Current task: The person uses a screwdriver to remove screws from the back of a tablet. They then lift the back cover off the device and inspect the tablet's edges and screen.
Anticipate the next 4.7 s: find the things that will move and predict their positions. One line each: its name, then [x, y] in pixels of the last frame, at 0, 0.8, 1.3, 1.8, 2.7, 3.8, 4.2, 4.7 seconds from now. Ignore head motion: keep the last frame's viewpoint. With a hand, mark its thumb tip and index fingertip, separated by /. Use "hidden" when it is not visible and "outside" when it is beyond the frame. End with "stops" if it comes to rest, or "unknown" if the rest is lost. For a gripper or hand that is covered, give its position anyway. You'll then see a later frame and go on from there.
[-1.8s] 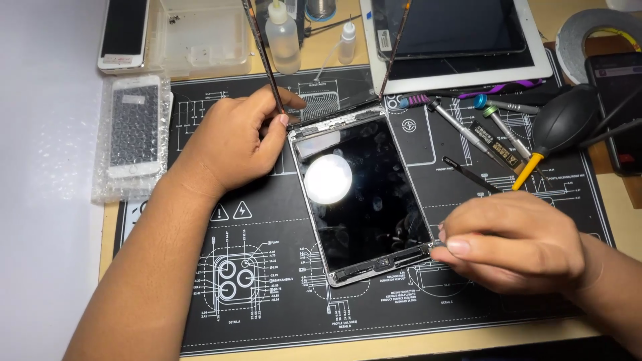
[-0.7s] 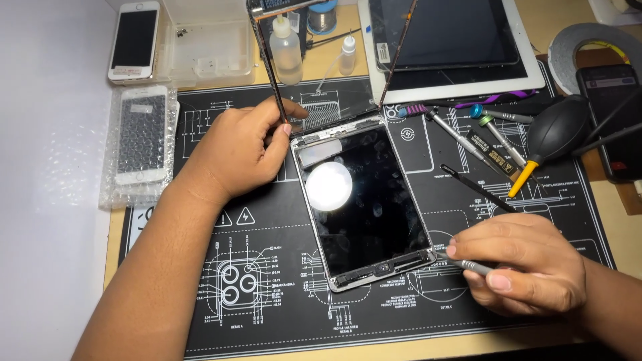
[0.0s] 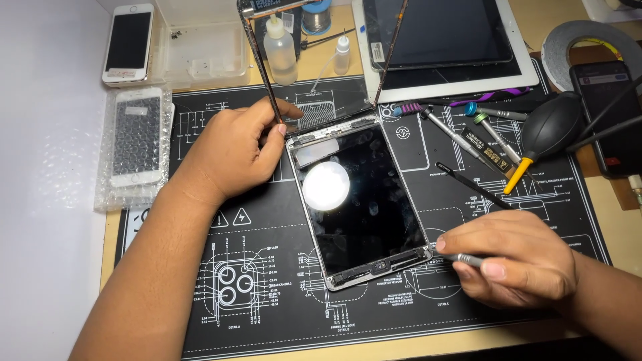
silver screwdriver with red cap: [473, 262] [465, 252] [512, 193] [500, 152] [508, 146] [492, 154] [490, 162] [479, 217]
right hand: [461, 269]/[488, 266] [446, 260]/[479, 251] [507, 202]/[576, 175] [497, 157]/[536, 115] [507, 151]/[549, 108] [489, 160]/[527, 114] [489, 170]/[522, 123] [447, 211]/[442, 201]

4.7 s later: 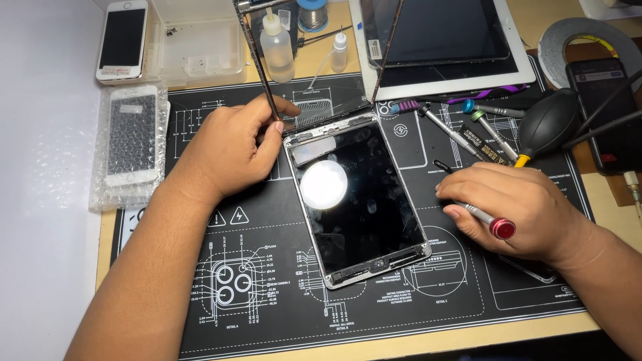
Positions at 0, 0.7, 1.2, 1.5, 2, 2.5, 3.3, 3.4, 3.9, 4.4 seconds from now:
silver screwdriver with red cap: [478, 214] [504, 184] [528, 139] [508, 141] [497, 145] [502, 145] [502, 142] [503, 142] [494, 119] [414, 75]
right hand: [447, 208]/[442, 198] [476, 183]/[454, 174] [491, 145]/[549, 86] [483, 151]/[548, 94] [475, 158]/[530, 96] [484, 153]/[538, 95] [486, 151]/[537, 94] [488, 151]/[539, 94] [470, 132]/[539, 66] [399, 82]/[443, 24]

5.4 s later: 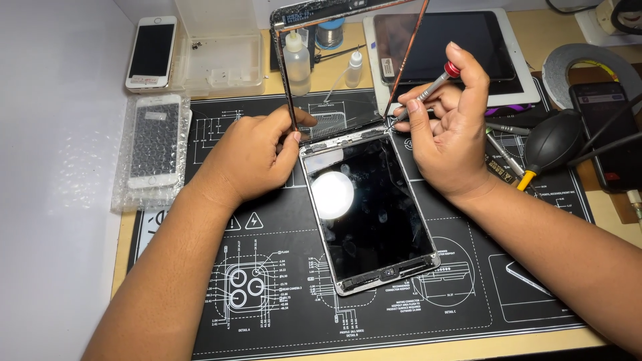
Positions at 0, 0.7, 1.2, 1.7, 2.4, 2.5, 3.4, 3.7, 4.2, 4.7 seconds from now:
silver screwdriver with red cap: [424, 96] [423, 95] [415, 96] [413, 93] [408, 99] [408, 99] [402, 105] [412, 97] [408, 99] [417, 91]
right hand: [409, 102]/[449, 53] [409, 103]/[449, 51] [398, 109]/[428, 56] [414, 100]/[424, 58] [402, 103]/[416, 64] [406, 102]/[417, 65] [393, 108]/[408, 73] [412, 103]/[422, 65] [409, 108]/[418, 69] [408, 104]/[432, 55]

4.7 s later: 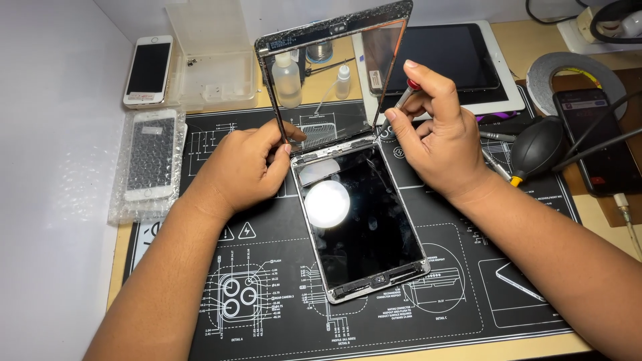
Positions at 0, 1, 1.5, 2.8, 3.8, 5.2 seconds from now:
silver screwdriver with red cap: [400, 102] [427, 99] [422, 109] [432, 112] [416, 135] [402, 152]
black-bordered tablet glass panel: [332, 84] [333, 86] [338, 94] [349, 142] [371, 202] [361, 217]
left hand: [282, 149]/[299, 139] [284, 146]/[299, 138] [284, 151]/[301, 143] [284, 167]/[301, 153] [290, 187]/[305, 166] [295, 197]/[308, 163]
right hand: [393, 114]/[412, 69] [418, 107]/[410, 105] [397, 133]/[413, 116] [392, 130]/[433, 128] [397, 166]/[389, 147] [402, 172]/[385, 153]

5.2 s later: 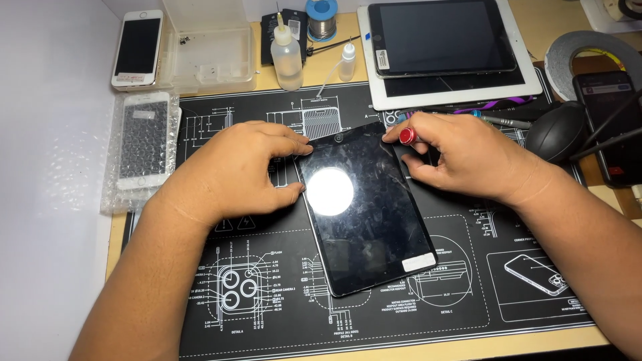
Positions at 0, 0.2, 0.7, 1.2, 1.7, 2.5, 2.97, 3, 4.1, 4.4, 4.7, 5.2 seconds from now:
silver screwdriver with red cap: [410, 139] [412, 141] [414, 208] [402, 219] [402, 218] [435, 154] [462, 155] [463, 156] [480, 141] [471, 145] [465, 146] [463, 150]
small tablet with silver casing: [365, 208] [365, 208] [364, 208] [366, 210] [366, 210] [327, 142] [319, 93] [319, 91] [336, 89] [338, 94] [338, 102] [334, 96]
black-bordered tablet glass panel: [366, 208] [366, 208] [365, 208] [366, 210] [366, 210] [327, 142] [318, 94] [319, 92] [336, 90] [339, 95] [339, 104] [334, 97]
left hand: [297, 187]/[310, 151] [303, 178]/[309, 150] [318, 154]/[301, 143] [318, 156]/[313, 140] [314, 154]/[316, 144] [255, 84]/[265, 67] [212, 63]/[216, 37] [212, 61]/[215, 34] [230, 69]/[235, 53] [233, 67]/[241, 56] [239, 71]/[246, 57] [230, 71]/[238, 53]
right hand: [409, 161]/[392, 141] [412, 159]/[398, 144] [422, 280]/[440, 224] [434, 288]/[413, 226] [435, 284]/[422, 235] [407, 166]/[432, 167] [439, 140]/[460, 148] [442, 138]/[466, 148] [446, 129]/[470, 150] [452, 132]/[470, 147] [449, 134]/[462, 146] [442, 131]/[465, 140]

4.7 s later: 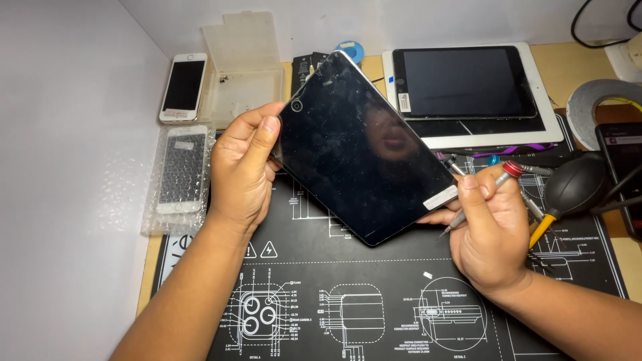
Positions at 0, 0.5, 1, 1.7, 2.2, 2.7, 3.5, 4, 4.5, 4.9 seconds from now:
silver screwdriver with red cap: [481, 197] [479, 200] [504, 194] [536, 219] [534, 252] [526, 238] [529, 241] [529, 238] [524, 231] [527, 209]
small tablet with silver casing: [361, 151] [358, 146] [370, 155] [385, 192] [382, 200] [380, 200] [382, 203] [380, 202] [382, 199] [382, 194]
black-bordered tablet glass panel: [361, 151] [358, 146] [370, 155] [385, 192] [382, 202] [380, 202] [382, 205] [380, 205] [382, 201] [382, 195]
left hand: [273, 121]/[280, 107] [265, 122]/[274, 105] [273, 128]/[284, 111] [311, 154]/[330, 127] [290, 146]/[318, 158] [291, 145]/[317, 157] [295, 149]/[314, 159] [297, 146]/[315, 157] [293, 155]/[317, 140] [300, 150]/[319, 146]
right hand: [466, 183]/[479, 196] [459, 180]/[481, 191] [484, 166]/[509, 189] [495, 190]/[523, 228] [475, 219]/[532, 248] [475, 217]/[506, 248] [479, 223]/[505, 243] [483, 223]/[505, 240] [478, 207]/[507, 231] [488, 189]/[509, 214]

